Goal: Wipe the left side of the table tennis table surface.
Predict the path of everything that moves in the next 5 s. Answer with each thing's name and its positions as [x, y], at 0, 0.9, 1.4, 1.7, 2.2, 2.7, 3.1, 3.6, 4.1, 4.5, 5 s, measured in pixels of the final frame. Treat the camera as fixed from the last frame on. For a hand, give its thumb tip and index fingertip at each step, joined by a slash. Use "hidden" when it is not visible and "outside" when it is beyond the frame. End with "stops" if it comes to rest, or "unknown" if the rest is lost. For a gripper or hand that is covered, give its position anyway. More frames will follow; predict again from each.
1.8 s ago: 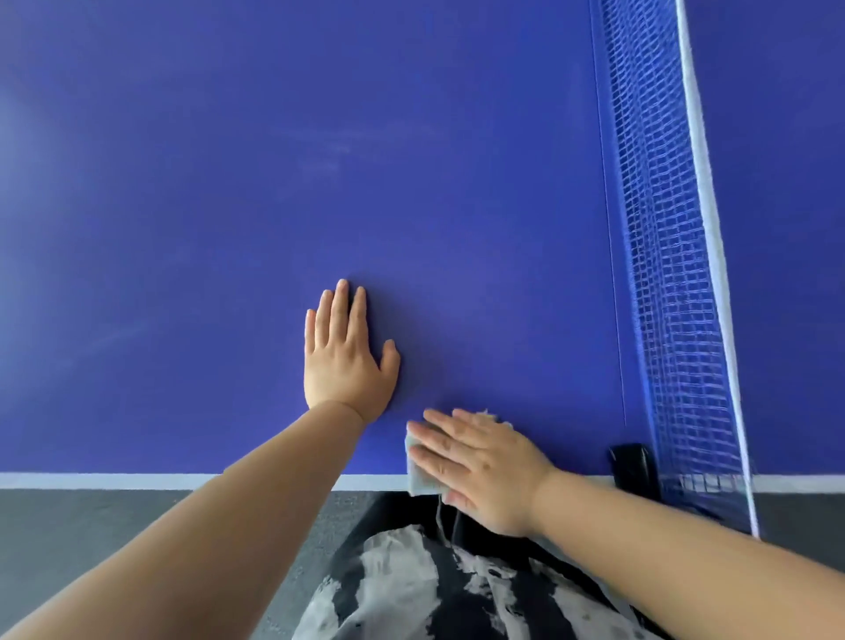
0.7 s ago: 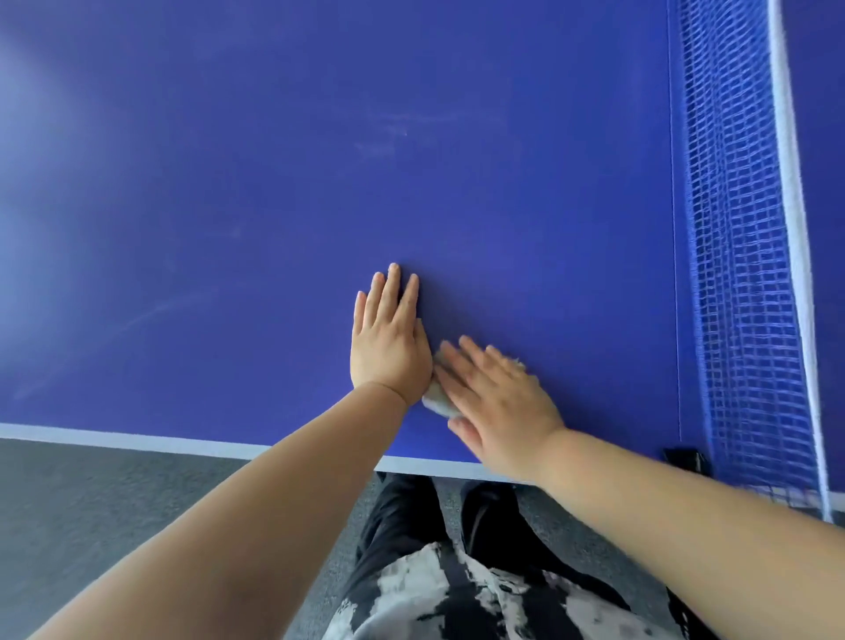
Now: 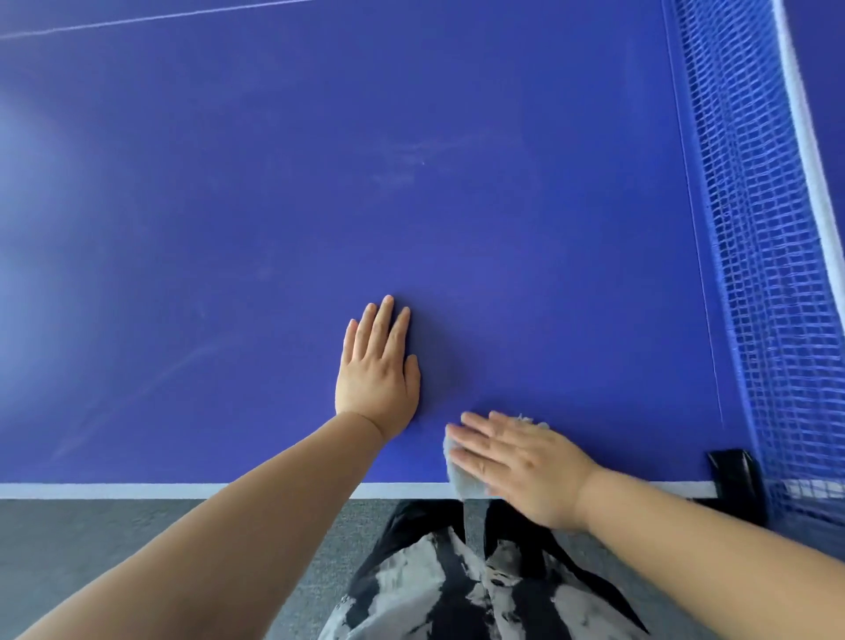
small gray cleaning cloth: [481, 457] [526, 208] [556, 150] [475, 260] [456, 224] [436, 206] [495, 82] [557, 56] [541, 35] [460, 79] [424, 86]
left hand: [406, 355]/[396, 314] [407, 240]/[382, 202] [406, 242]/[381, 201] [407, 242]/[382, 201] [407, 241]/[383, 200] [407, 243]/[381, 201] [407, 243]/[383, 200] [387, 171]/[351, 137] [377, 139]/[347, 108] stops
right hand: [490, 474]/[458, 439] [511, 234]/[531, 190] [536, 170]/[565, 134] [481, 279]/[468, 240] [464, 240]/[451, 204] [441, 228]/[426, 193] [485, 105]/[503, 71] [541, 68]/[574, 45] [529, 53]/[557, 24] [463, 98]/[464, 63] [430, 103]/[418, 66]

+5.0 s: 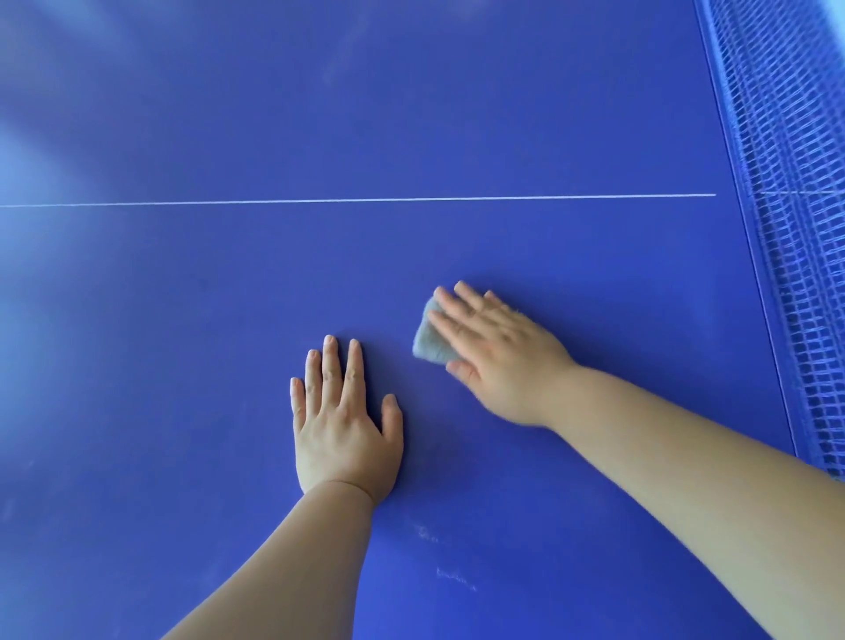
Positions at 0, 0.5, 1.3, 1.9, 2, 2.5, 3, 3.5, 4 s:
small gray cleaning cloth: [446, 331] [394, 312] [529, 273] [405, 291] [331, 372] [330, 285] [327, 231] [334, 265] [357, 304]
left hand: [382, 396]/[347, 342] [384, 396]/[348, 343] [380, 396]/[344, 344] [260, 369]/[236, 321] stops
right hand: [453, 356]/[441, 303] [399, 330]/[383, 284] [511, 292]/[539, 253] [395, 312]/[419, 268] [326, 405]/[334, 351] [328, 310]/[336, 261] [322, 247]/[333, 206] [333, 284]/[340, 239] [355, 324]/[363, 277]

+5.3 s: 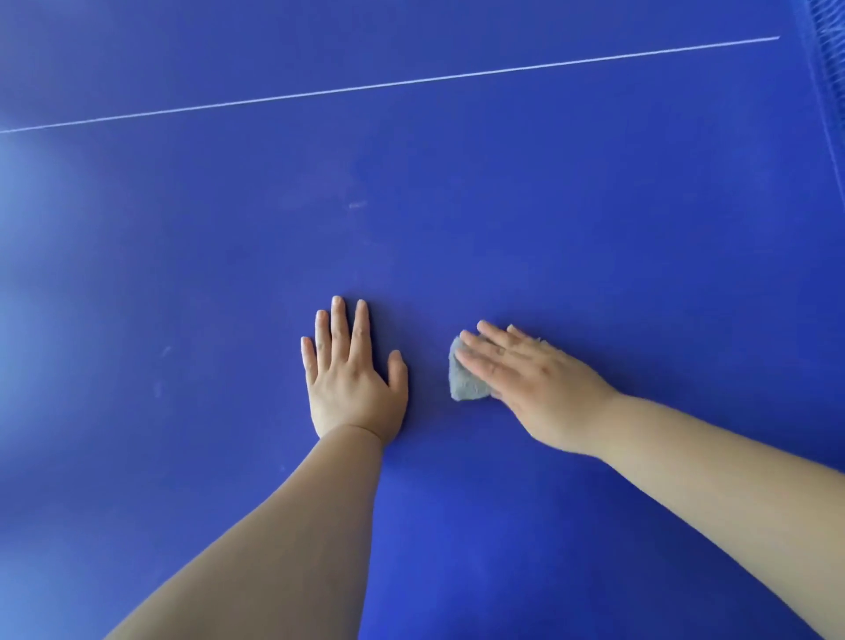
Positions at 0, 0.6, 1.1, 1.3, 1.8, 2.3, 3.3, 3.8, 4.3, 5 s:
small gray cleaning cloth: [479, 368] [514, 355] [487, 521] [601, 336] [558, 438] [510, 536] outside [556, 596] [553, 538] [370, 622]
left hand: [388, 353]/[354, 306] [388, 353]/[353, 306] [388, 353]/[354, 306] [388, 358]/[359, 316] [409, 503]/[380, 444] [411, 503]/[382, 446] [403, 627]/[392, 554] [405, 629]/[391, 558] [303, 579]/[271, 523] [305, 577]/[276, 517]
right hand: [506, 378]/[465, 343] [552, 381]/[515, 337] [531, 534]/[475, 498] [611, 361]/[613, 306] [591, 469]/[549, 425] [545, 554]/[492, 521] outside [549, 625]/[552, 575] [535, 561]/[551, 510] outside/[346, 598]

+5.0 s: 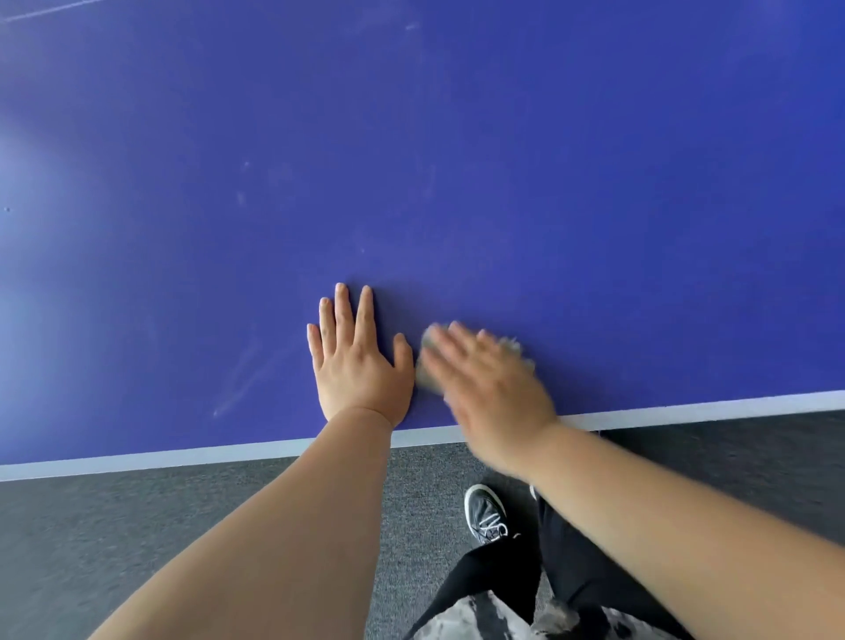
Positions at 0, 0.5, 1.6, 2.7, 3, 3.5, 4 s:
small gray cleaning cloth: [457, 364] [473, 293] [469, 180] [467, 171] [426, 311] [403, 268] [405, 193]
left hand: [392, 336]/[360, 293] [393, 337]/[360, 292] [389, 337]/[359, 292] [386, 312]/[362, 276] [321, 214]/[288, 192] [326, 209]/[289, 187] [326, 208]/[288, 185]
right hand: [459, 389]/[434, 344] [474, 322]/[462, 276] [473, 207]/[462, 167] [466, 194]/[457, 148] [456, 329]/[403, 300] [424, 283]/[376, 262] [415, 218]/[383, 185]

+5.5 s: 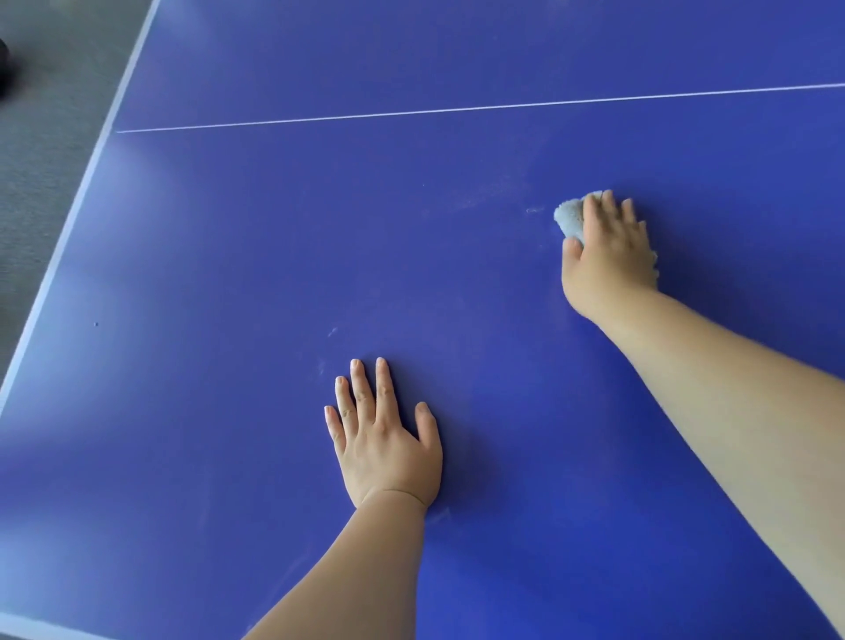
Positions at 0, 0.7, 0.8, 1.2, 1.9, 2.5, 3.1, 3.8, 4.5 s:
small gray cleaning cloth: [589, 224] [519, 292] [493, 369] [527, 214] [470, 296] [458, 311] [478, 253] [455, 202] [437, 162]
left hand: [413, 407]/[374, 363] [418, 360]/[392, 323] [410, 301]/[386, 266] [411, 251]/[398, 215] [411, 251]/[398, 213] [415, 246]/[400, 207] [412, 245]/[397, 203] [403, 245]/[396, 204] [397, 246]/[382, 203]
right hand: [575, 239]/[591, 200] [523, 316]/[509, 275] [503, 394]/[467, 357] [524, 235]/[527, 196] [478, 320]/[450, 283] [476, 328]/[431, 302] [487, 267]/[453, 248] [465, 210]/[436, 187] [444, 172]/[423, 143]

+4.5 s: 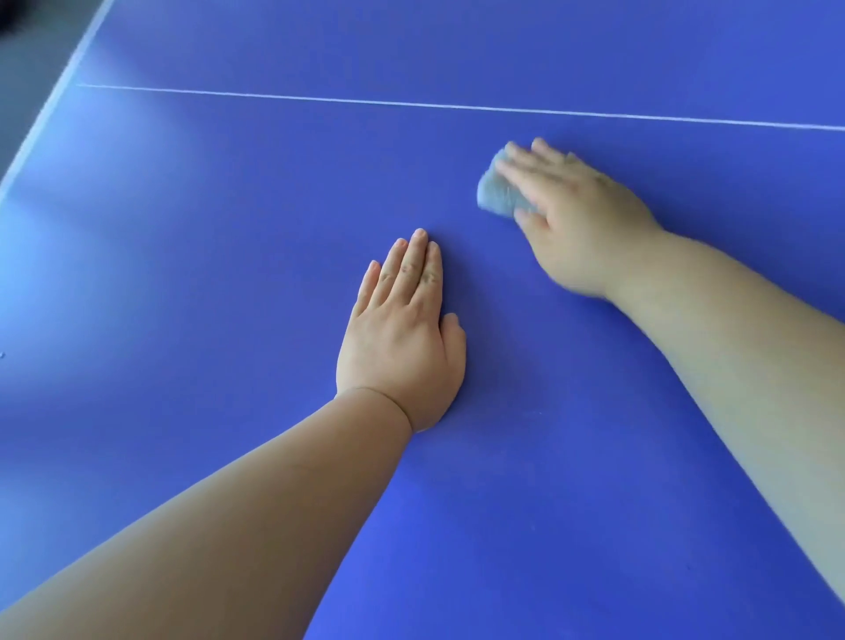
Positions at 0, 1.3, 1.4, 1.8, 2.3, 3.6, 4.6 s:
small gray cleaning cloth: [515, 186] [577, 468] [503, 629] [596, 455] [552, 628] outside outside
left hand: [441, 308]/[425, 238] [358, 561]/[352, 457] [361, 561]/[353, 458] [363, 555]/[355, 455] [364, 557]/[353, 461] outside outside
right hand: [524, 203]/[498, 155] [567, 516]/[565, 438] outside/[475, 591] [603, 494]/[589, 415] outside/[543, 582] outside outside

